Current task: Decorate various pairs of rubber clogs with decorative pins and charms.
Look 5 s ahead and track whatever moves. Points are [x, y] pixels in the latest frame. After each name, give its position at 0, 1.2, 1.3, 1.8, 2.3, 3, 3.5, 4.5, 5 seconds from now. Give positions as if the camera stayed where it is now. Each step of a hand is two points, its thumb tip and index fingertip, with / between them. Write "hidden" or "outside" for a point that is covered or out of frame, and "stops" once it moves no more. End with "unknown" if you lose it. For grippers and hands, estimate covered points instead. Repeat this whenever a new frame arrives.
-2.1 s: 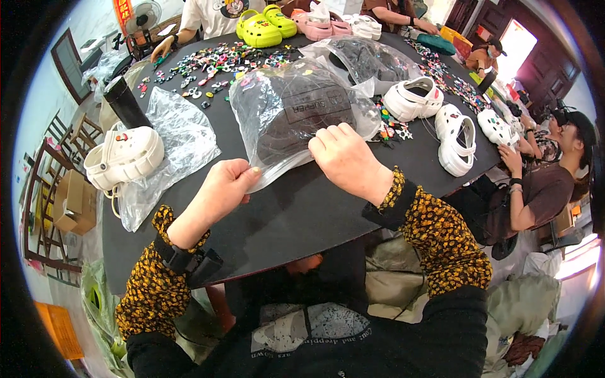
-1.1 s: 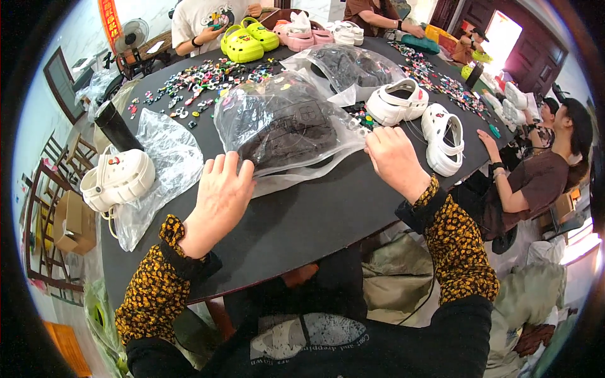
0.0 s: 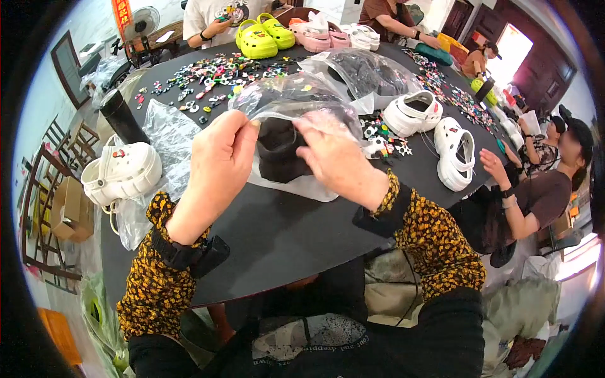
clear plastic slipper bag: [295, 128] [321, 161] [330, 175] [360, 203] [323, 182] [305, 179] [301, 184] [277, 191] [288, 157]
black clog with yellow flip-flop charm: [317, 115] [320, 131] [340, 142] [376, 157] [360, 145] [357, 159] [384, 177] [432, 185] [419, 156]
black clog with pink donut charm: [276, 140] [280, 174] [294, 195] [333, 249] [315, 222] [308, 225] [331, 257] [393, 252] [383, 221]
left hand: [253, 125]/[245, 131] [206, 128]/[216, 139] [209, 121]/[225, 136] [271, 129]/[277, 142] [241, 92]/[247, 103] [227, 82]/[229, 93] [211, 92]/[209, 106] [214, 133]/[205, 130] [249, 198]/[253, 151]
right hand: [301, 156]/[299, 128] [346, 138]/[354, 133] [364, 176]/[372, 162] [402, 248]/[418, 212] [394, 256]/[414, 224] [382, 276]/[400, 249] [411, 298]/[439, 272] [475, 233]/[470, 230] [479, 191]/[464, 204]

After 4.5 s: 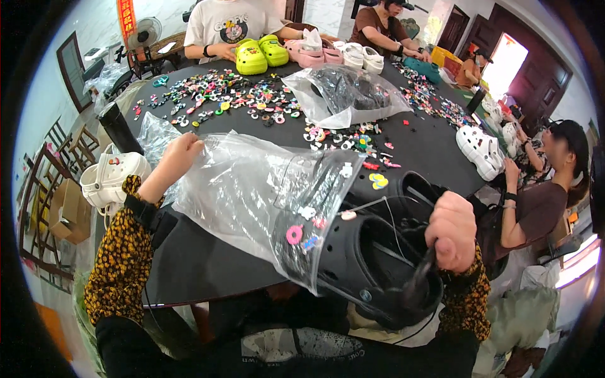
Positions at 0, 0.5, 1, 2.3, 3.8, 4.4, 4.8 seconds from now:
clear plastic slipper bag: [265, 203] [275, 170] [250, 144] [204, 116] stops
black clog with yellow flip-flop charm: [392, 194] [378, 166] [380, 182] [261, 171] [265, 184] [262, 174] [261, 173]
black clog with pink donut charm: [354, 260] [349, 230] [383, 258] [233, 192] [206, 149] stops
left hand: [203, 145]/[196, 142] [230, 206]/[235, 162] [168, 123]/[172, 119] [228, 228]/[220, 185] [257, 241]/[253, 204] [244, 198]/[231, 187] [248, 183]/[227, 186]
right hand: [437, 242]/[438, 240] [439, 198]/[430, 213] [497, 209]/[466, 231] [272, 163]/[276, 157] [301, 94]/[293, 94] [285, 136]/[284, 135] [286, 140]/[285, 140]

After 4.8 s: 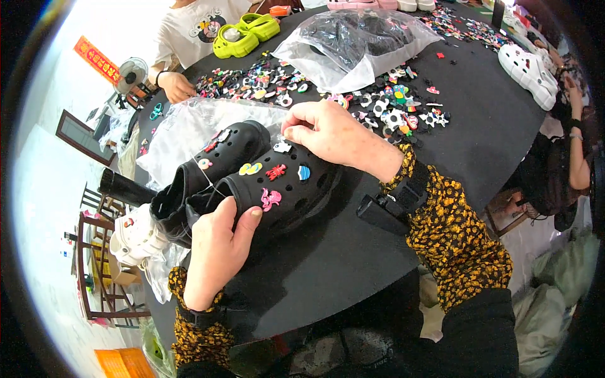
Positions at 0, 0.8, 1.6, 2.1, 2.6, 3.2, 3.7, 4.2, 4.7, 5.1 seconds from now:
black clog with yellow flip-flop charm: [269, 189] [269, 189] [269, 190] [268, 190] [269, 190] [260, 197] stops
small cupcake charm: hidden hidden hidden hidden hidden hidden [294, 189] [296, 178] [291, 165] [293, 166]
right hand: [288, 134]/[289, 132] [352, 98]/[346, 99] [345, 112]/[346, 104] [357, 102]/[356, 100] [359, 109]/[362, 106] [300, 158]/[293, 151] [300, 202]/[285, 183] [296, 180]/[304, 166] [297, 164]/[297, 155] [301, 171]/[300, 162]

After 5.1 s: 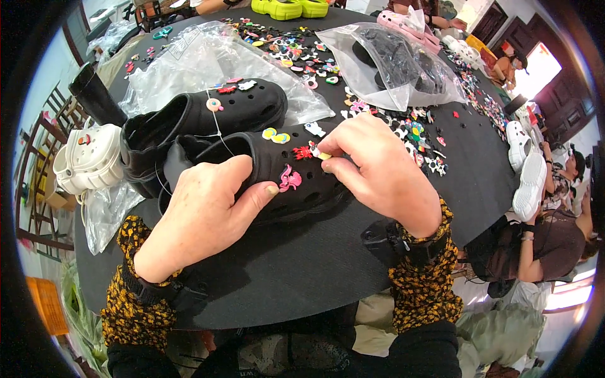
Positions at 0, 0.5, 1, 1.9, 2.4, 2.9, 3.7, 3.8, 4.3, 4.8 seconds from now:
black clog with yellow flip-flop charm: [270, 172] [264, 160] [268, 161] [267, 163] [268, 162] [266, 161] [269, 162] [270, 163] [279, 186] [271, 193]
small cupcake charm: [320, 153] [295, 157] [299, 154] [302, 161] [302, 162] [298, 163] [307, 164] [312, 192] stops
left hand: [271, 188]/[232, 189] [263, 166]/[231, 178] [267, 167]/[233, 180] [268, 171]/[237, 181] [268, 172]/[236, 183] [267, 173]/[236, 182] [266, 175]/[235, 183] [265, 176]/[234, 183] [257, 203]/[229, 205] [190, 116]/[189, 120]
right hand: [331, 162]/[335, 153] [315, 168]/[322, 162] [319, 163]/[326, 157] [323, 172]/[327, 168] [328, 177]/[316, 166] [325, 189]/[311, 173] [340, 163]/[323, 158] [353, 139]/[339, 132] [392, 104]/[387, 95] [367, 136]/[369, 129]

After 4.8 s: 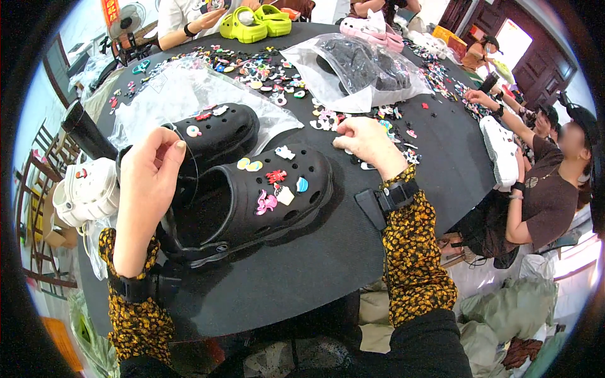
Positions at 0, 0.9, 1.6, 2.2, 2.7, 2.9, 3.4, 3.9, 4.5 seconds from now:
black clog with pink donut charm: [191, 146] [195, 148] [195, 152] [198, 150] [200, 146] [201, 139] [207, 143] stops
small green charm: hidden hidden hidden [352, 137] [344, 110] [345, 107] [346, 106] hidden hidden
left hand: [177, 143]/[175, 147] [179, 141]/[174, 135] [198, 158]/[192, 141] [197, 151]/[192, 142] [180, 157]/[190, 145] [172, 151]/[183, 139] [188, 156]/[197, 150] stops
right hand: [339, 141]/[341, 134] [343, 122]/[336, 113] [352, 137]/[354, 133] [358, 133]/[357, 132] [351, 109]/[344, 104] [352, 105]/[346, 100] [352, 106]/[348, 102] [359, 113]/[360, 108] [354, 148]/[360, 144]

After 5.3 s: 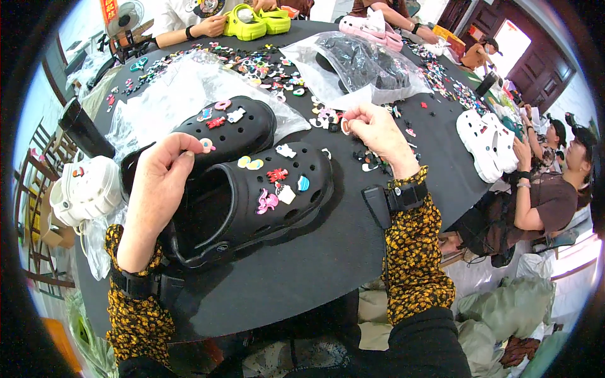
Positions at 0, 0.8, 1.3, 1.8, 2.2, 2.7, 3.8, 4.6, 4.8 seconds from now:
black clog with pink donut charm: [204, 143] [205, 142] [205, 142] [205, 143] [202, 142] [203, 147] [179, 148] [192, 153] [190, 154]
small white round charm: hidden hidden hidden hidden hidden [257, 98] [211, 109] [228, 119] hidden
left hand: [188, 155]/[197, 152] [190, 154]/[198, 153] [189, 154]/[199, 152] [188, 155]/[198, 153] [190, 154]/[200, 149] [198, 154]/[207, 146] [177, 136]/[181, 112] [209, 178]/[209, 164] [196, 168]/[195, 156]
right hand: [348, 125]/[345, 123] [347, 142]/[346, 136] [348, 130]/[349, 127] [345, 125]/[346, 121] [351, 113]/[349, 107] [266, 99]/[263, 92] [223, 122]/[219, 112] [239, 114]/[244, 112] [220, 111]/[224, 107]

